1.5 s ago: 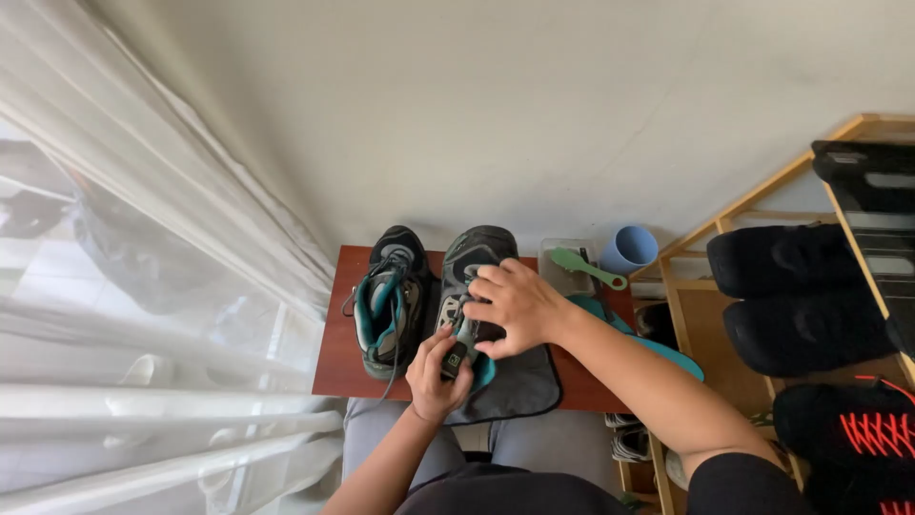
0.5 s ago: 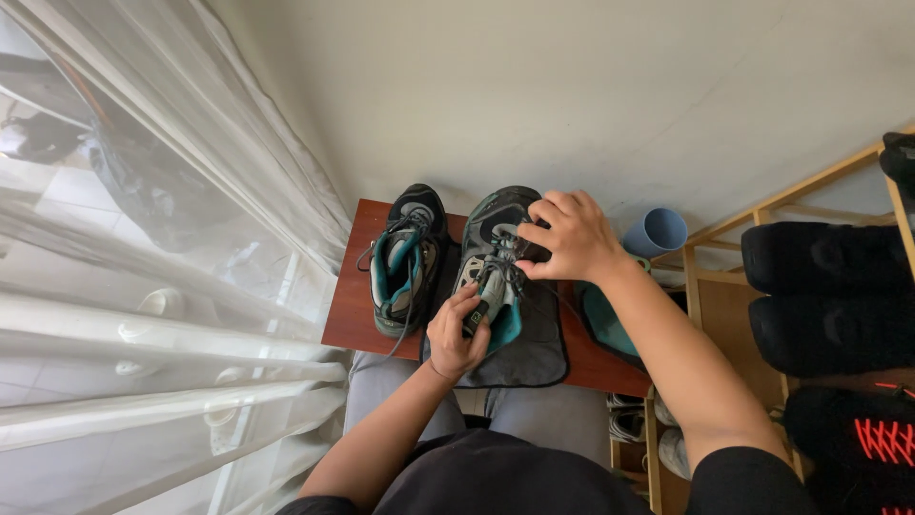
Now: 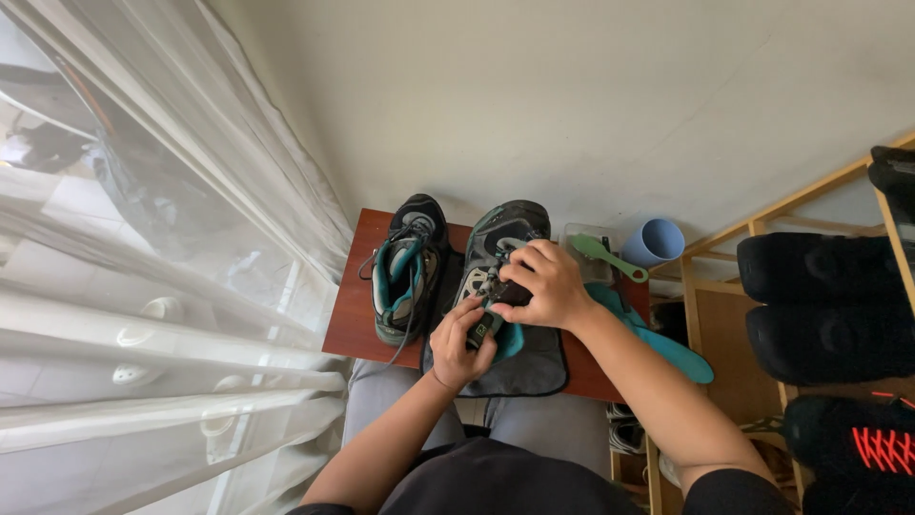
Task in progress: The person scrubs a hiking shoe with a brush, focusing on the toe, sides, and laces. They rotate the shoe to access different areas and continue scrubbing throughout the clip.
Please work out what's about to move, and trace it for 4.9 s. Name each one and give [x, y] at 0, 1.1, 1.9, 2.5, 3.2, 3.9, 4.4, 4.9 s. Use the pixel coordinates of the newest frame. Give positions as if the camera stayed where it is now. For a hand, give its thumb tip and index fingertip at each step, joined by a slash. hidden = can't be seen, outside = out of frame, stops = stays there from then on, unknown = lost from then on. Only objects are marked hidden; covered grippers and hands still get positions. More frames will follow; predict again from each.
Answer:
grey and teal hiking shoe: [493, 272] [486, 272] [479, 271] [480, 272] [483, 271] [486, 274] [490, 282] [481, 298]
dark brown scrubbing brush: [512, 292] [613, 250] [574, 241] [590, 241] [586, 237] [510, 262] [504, 276] [547, 282]
left hand: [489, 326]/[483, 312] [477, 323]/[463, 309] [470, 321]/[453, 307] [475, 322]/[454, 305] [479, 323]/[462, 307] [494, 326]/[485, 315] [486, 327]/[485, 321] [504, 340]/[509, 337]
right hand: [491, 306]/[506, 279] [617, 239]/[617, 242] [571, 255]/[585, 241] [592, 241]/[609, 234] [596, 229]/[592, 230] [492, 281]/[490, 254] [495, 287]/[498, 258] [552, 276]/[553, 255]

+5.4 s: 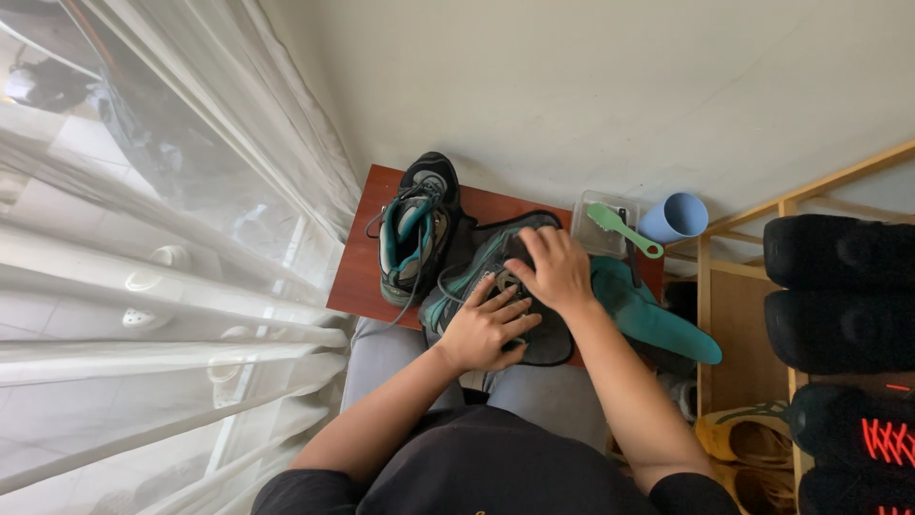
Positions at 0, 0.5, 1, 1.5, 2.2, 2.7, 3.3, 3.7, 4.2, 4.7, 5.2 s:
dark brown scrubbing brush: [522, 255] [530, 229] [542, 216] [545, 218] [482, 272] [516, 249] [566, 227] [563, 217] [552, 223] [504, 255] [553, 234]
left hand: [526, 345]/[539, 318] [525, 349]/[534, 324] [526, 348]/[537, 322] [528, 348]/[539, 325] [526, 351]/[540, 328] [529, 350]/[540, 329] [532, 344]/[537, 319] [525, 330]/[528, 304] stops
right hand: [507, 263]/[522, 233] [513, 240]/[532, 218] [521, 227]/[547, 213] [524, 229]/[545, 214] [466, 286]/[491, 262] [497, 260]/[528, 247] [545, 225]/[575, 227] [542, 216]/[573, 216] [531, 227]/[557, 221] [488, 267]/[511, 247] [533, 242]/[556, 228]

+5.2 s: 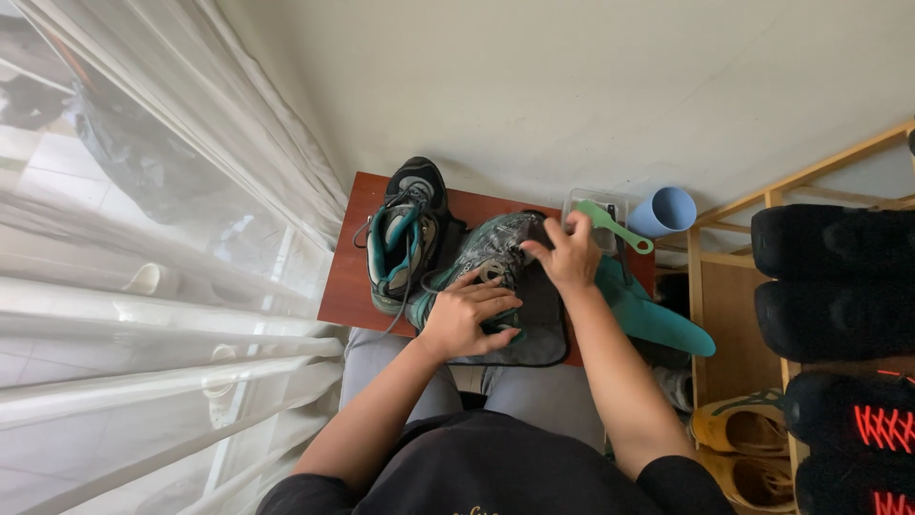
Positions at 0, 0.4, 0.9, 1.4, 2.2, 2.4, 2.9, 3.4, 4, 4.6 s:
grey and teal hiking shoe: [482, 266] [481, 264] [484, 265] [485, 271] [475, 281] [486, 278] [506, 275] [520, 249] [514, 262] [502, 274]
dark brown scrubbing brush: [543, 235] [553, 216] [549, 204] [536, 208] [494, 246] [564, 222] [570, 230] [622, 259] [573, 258] [564, 234]
left hand: [519, 330]/[521, 305] [519, 328]/[521, 303] [526, 338]/[525, 312] [530, 345]/[529, 324] [534, 346]/[531, 326] [532, 340]/[537, 320] [534, 267]/[518, 210] [515, 240]/[496, 198] [499, 264]/[497, 210] [524, 274]/[526, 216]
right hand: [524, 244]/[547, 228] [539, 216]/[561, 217] [533, 198]/[558, 207] [515, 205]/[543, 210] [474, 254]/[504, 239] [546, 219]/[572, 226] [556, 222]/[574, 228] [646, 249]/[638, 243] [577, 263]/[578, 239] [554, 252]/[562, 222]

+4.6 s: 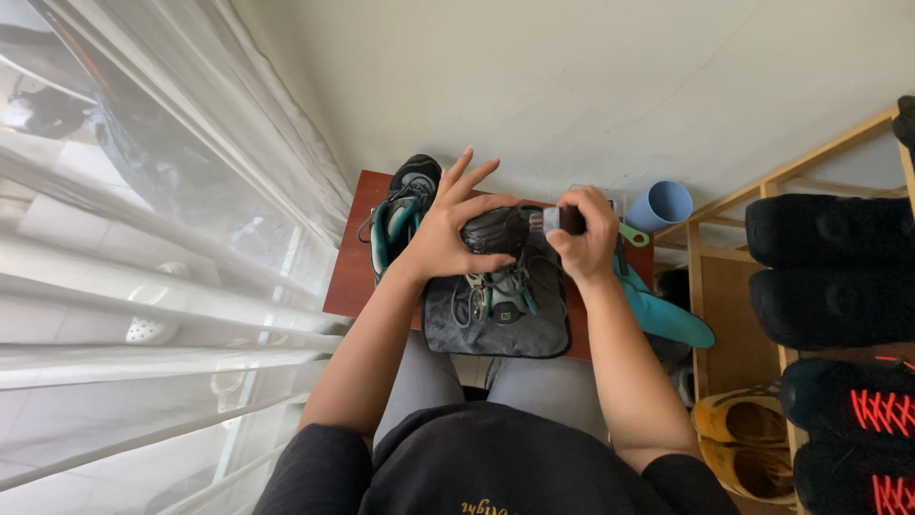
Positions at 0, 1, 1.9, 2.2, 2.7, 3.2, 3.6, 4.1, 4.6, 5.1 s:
grey and teal hiking shoe: [497, 257] [505, 279] [516, 251] [513, 261] [520, 247] [508, 251] [499, 239] [501, 239] [498, 224] [499, 219]
dark brown scrubbing brush: [558, 220] [501, 248] [546, 213] [531, 231] [572, 196] [530, 233] [519, 229] [547, 202] [522, 210] [545, 179]
left hand: [518, 258]/[520, 201] [537, 239]/[536, 192] [548, 234]/[543, 178] [543, 235]/[546, 182] [547, 233]/[548, 178] [520, 216]/[546, 172] [527, 193]/[527, 162] [516, 164]/[522, 154] [523, 146]/[516, 139] [513, 144]/[510, 139]
right hand: [547, 236]/[557, 210] [469, 260]/[506, 229] [528, 233]/[558, 201] [502, 250]/[534, 217] [553, 200]/[577, 185] [507, 248]/[534, 217] [499, 249]/[526, 215] [525, 209]/[554, 189] [494, 231]/[527, 198] [542, 174]/[544, 182]

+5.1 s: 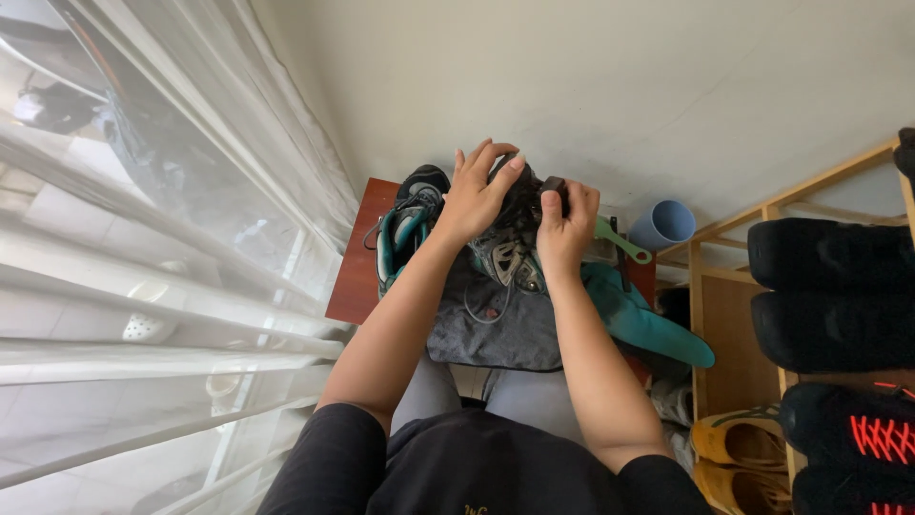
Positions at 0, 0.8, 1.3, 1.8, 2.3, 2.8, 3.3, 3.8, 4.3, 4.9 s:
grey and teal hiking shoe: [508, 232] [506, 260] [477, 253] [470, 249] [507, 273] [498, 276] [500, 270] stops
dark brown scrubbing brush: [553, 195] [561, 232] [520, 274] [512, 279] [626, 306] [576, 308] [578, 305] [593, 219] [578, 222] [605, 224]
left hand: [525, 159]/[521, 154] [524, 204]/[532, 189] [458, 203]/[441, 192] [504, 250]/[424, 196] [482, 225]/[484, 220] [506, 227]/[486, 222] [513, 263]/[474, 227] [484, 295]/[455, 274] [481, 299]/[452, 278] [484, 287]/[458, 277]
right hand: [551, 190]/[552, 197] [566, 228]/[557, 232] [491, 283]/[528, 256] [485, 284]/[516, 266] [627, 294]/[622, 288] [552, 306]/[562, 301] [560, 301]/[581, 291] [583, 232]/[606, 211] [574, 231]/[585, 215] [615, 210]/[614, 209]

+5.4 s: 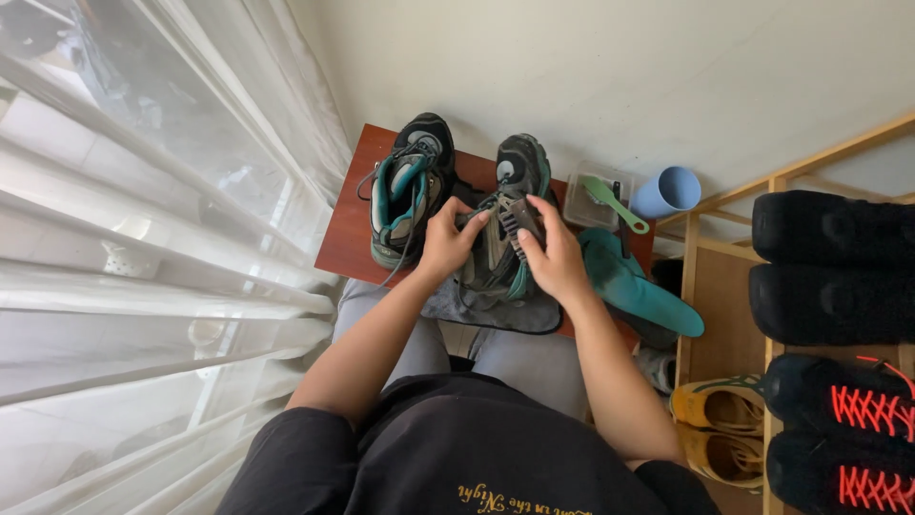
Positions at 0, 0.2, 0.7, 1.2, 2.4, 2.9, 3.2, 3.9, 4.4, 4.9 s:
grey and teal hiking shoe: [508, 222] [501, 231] [503, 230] [509, 224] [517, 205] [514, 210] [506, 203] [516, 220] [513, 244] [502, 258]
dark brown scrubbing brush: [519, 225] [511, 220] [522, 189] [525, 193] [537, 200] [539, 211] [515, 268] [533, 207] [549, 230] [540, 228]
left hand: [483, 212]/[471, 218] [489, 203]/[478, 206] [486, 192]/[480, 202] [497, 198]/[489, 211] [505, 209]/[493, 221] [509, 224]/[495, 233] [486, 209]/[477, 222] [504, 220]/[492, 232] [493, 208]/[485, 217] [506, 213]/[496, 217]
right hand: [520, 230]/[527, 195] [510, 234]/[513, 197] [517, 198]/[524, 168] [522, 205]/[535, 178] [532, 210]/[548, 173] [529, 219]/[550, 187] [503, 279]/[522, 244] [528, 209]/[543, 175] [537, 237]/[553, 203] [533, 242]/[532, 213]

